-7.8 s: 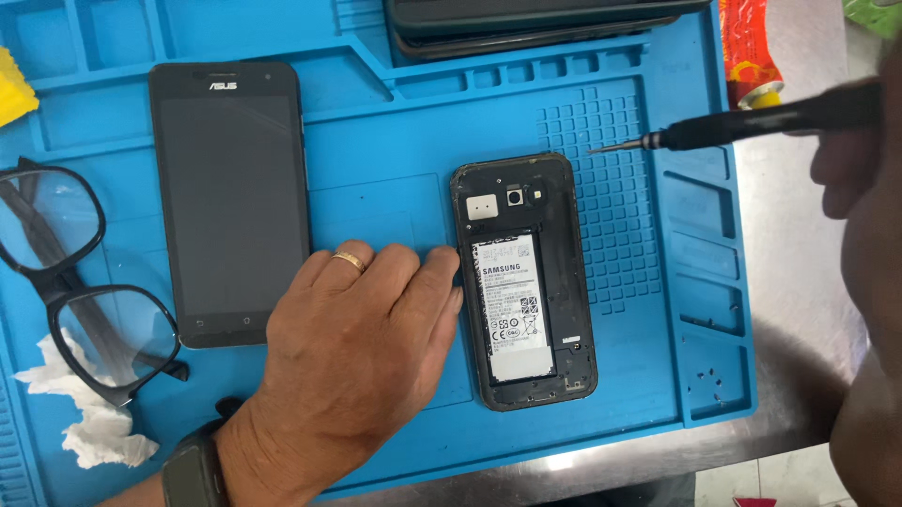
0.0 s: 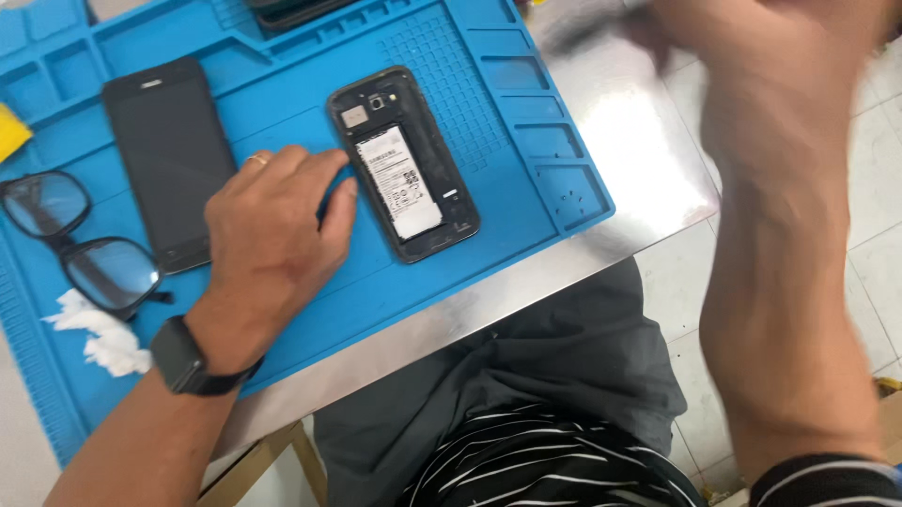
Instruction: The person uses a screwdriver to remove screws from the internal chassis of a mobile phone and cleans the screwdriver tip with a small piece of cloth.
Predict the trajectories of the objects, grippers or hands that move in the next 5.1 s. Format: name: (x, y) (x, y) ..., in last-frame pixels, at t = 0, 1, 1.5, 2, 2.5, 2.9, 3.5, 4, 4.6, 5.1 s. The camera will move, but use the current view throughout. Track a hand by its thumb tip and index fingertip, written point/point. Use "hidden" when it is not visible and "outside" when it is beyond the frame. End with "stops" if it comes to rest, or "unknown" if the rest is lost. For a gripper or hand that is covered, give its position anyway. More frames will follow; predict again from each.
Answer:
black precision screwdriver: (599, 28) (676, 143) (685, 141) (628, 120) (580, 102) (557, 91) (586, 133) (586, 160) stops
left hand: (345, 181)/(341, 157) (350, 189)/(342, 168) (352, 184)/(343, 163) (360, 196)/(344, 169) (359, 187)/(343, 166) (351, 178)/(342, 168) stops
right hand: outside/(678, 11) (696, 130)/(725, 86) (710, 111)/(736, 84) unknown

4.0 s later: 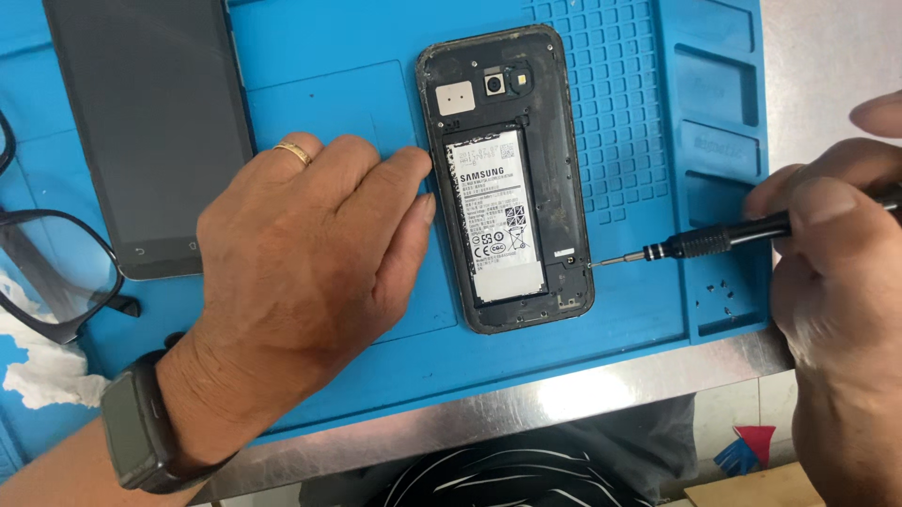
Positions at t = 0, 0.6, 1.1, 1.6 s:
right hand: (816, 185)/(850, 122) (805, 181)/(833, 117) (794, 191)/(831, 124) (803, 197)/(828, 134)

